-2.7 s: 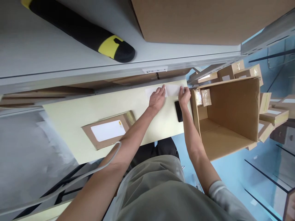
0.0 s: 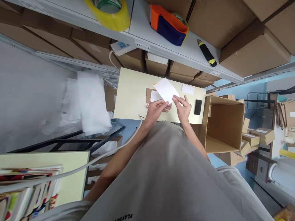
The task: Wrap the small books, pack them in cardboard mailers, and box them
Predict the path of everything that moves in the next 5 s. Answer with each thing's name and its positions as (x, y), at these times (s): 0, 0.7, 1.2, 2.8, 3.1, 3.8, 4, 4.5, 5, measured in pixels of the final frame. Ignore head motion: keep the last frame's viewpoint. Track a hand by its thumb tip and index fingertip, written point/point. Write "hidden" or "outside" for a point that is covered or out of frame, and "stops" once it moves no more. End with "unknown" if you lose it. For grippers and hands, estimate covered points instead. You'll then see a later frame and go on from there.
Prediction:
white adhesive label: (166, 90) (171, 89) (157, 95) (158, 109) (157, 106) (162, 99) (166, 101) (172, 108) (168, 104)
left hand: (171, 101)/(169, 105) (162, 106)/(159, 106) (160, 107)/(158, 107) unknown
right hand: (173, 97)/(170, 97) (165, 102)/(163, 96) (161, 103)/(159, 93) (163, 111)/(164, 113) (166, 110)/(166, 113) (161, 111)/(159, 113) (162, 114)/(159, 116) (174, 114)/(173, 116) (172, 115)/(171, 118)

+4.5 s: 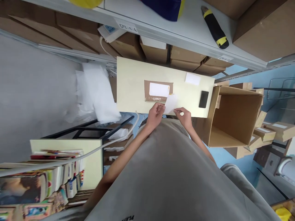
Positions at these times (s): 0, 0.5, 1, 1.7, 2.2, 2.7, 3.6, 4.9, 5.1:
white adhesive label: (171, 104) (166, 99) (164, 97) (161, 104) (160, 104) (158, 105) (157, 98) (159, 95) (159, 95)
left hand: (168, 107)/(164, 109) (162, 102)/(160, 106) (159, 103)/(157, 105) (153, 98)/(151, 93) (150, 101)/(149, 100) (146, 102)/(146, 103) unknown
right hand: (174, 110)/(173, 112) (170, 112)/(170, 113) (168, 110)/(169, 112) (174, 112)/(171, 113) (173, 112)/(171, 113) (169, 111)/(168, 111) (165, 102)/(168, 105) (165, 95)/(169, 98) (166, 95)/(169, 99)

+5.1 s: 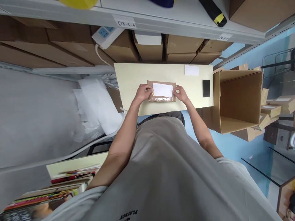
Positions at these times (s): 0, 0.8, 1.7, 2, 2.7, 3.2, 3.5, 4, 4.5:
left hand: (152, 90)/(152, 91) (152, 89)/(152, 90) (152, 89)/(152, 90) (153, 90)/(152, 90) (155, 87)/(147, 89) (164, 94)/(165, 86) (159, 93)/(158, 83) (154, 92)/(153, 83) (158, 93)/(154, 83)
right hand: (170, 90)/(173, 93) (170, 89)/(173, 92) (170, 89)/(172, 92) (170, 89)/(171, 92) (172, 86)/(173, 91) (162, 93)/(162, 85) (163, 92)/(165, 84) (169, 92)/(172, 84) (162, 92)/(170, 84)

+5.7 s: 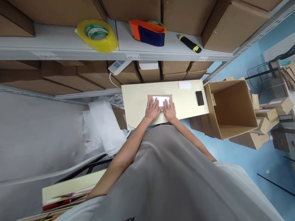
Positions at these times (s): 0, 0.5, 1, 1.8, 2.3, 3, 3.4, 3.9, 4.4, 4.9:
brown cardboard mailer: (160, 103) (161, 105) (162, 104) (166, 111) (199, 108) (224, 110) (221, 103) (220, 103) (217, 98) (217, 98)
left hand: (160, 108)/(158, 101) (161, 115)/(160, 105) (158, 115)/(148, 106) (157, 113)/(151, 110) (202, 108)/(204, 104) (221, 115)/(221, 115) (228, 105)/(227, 104) (221, 99)/(221, 95) (217, 97)/(216, 95) (224, 102)/(223, 101)
right hand: (163, 108)/(164, 102) (166, 111)/(167, 104) (170, 111)/(175, 106) (178, 112)/(180, 110) (212, 120)/(204, 118) (233, 116)/(229, 115) (230, 107)/(226, 107) (230, 106)/(226, 106) (227, 108)/(222, 110) (227, 103)/(223, 103)

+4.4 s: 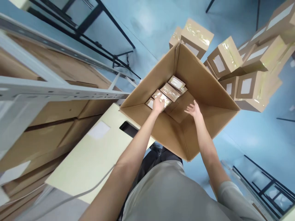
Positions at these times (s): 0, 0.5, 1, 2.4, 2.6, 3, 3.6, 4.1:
left hand: (164, 99)/(164, 93) (148, 149)/(150, 142) outside outside outside outside outside outside
right hand: (194, 99)/(189, 103) (168, 126)/(163, 128) outside outside outside outside outside outside

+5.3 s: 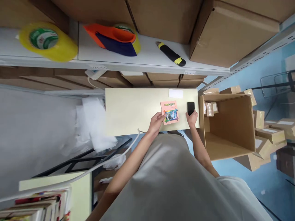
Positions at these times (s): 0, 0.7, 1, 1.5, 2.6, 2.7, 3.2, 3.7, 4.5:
small pink book: (169, 112) (175, 113) (176, 112) (175, 111) (151, 111) (150, 112) (141, 114) (154, 111) (147, 114)
left hand: (168, 114)/(166, 112) (175, 114)/(171, 115) (176, 114)/(171, 114) (176, 113)/(170, 114) (148, 116)/(144, 108) (145, 115)/(141, 107) (125, 111)/(133, 113) (159, 123)/(163, 116) (151, 114)/(156, 111)
right hand: (187, 113)/(194, 110) (187, 111)/(196, 107) (187, 113)/(194, 107) (187, 108)/(191, 103) (158, 113)/(159, 108) (156, 113)/(158, 106) (150, 111)/(150, 116) (147, 111)/(145, 115) (142, 126)/(142, 123)

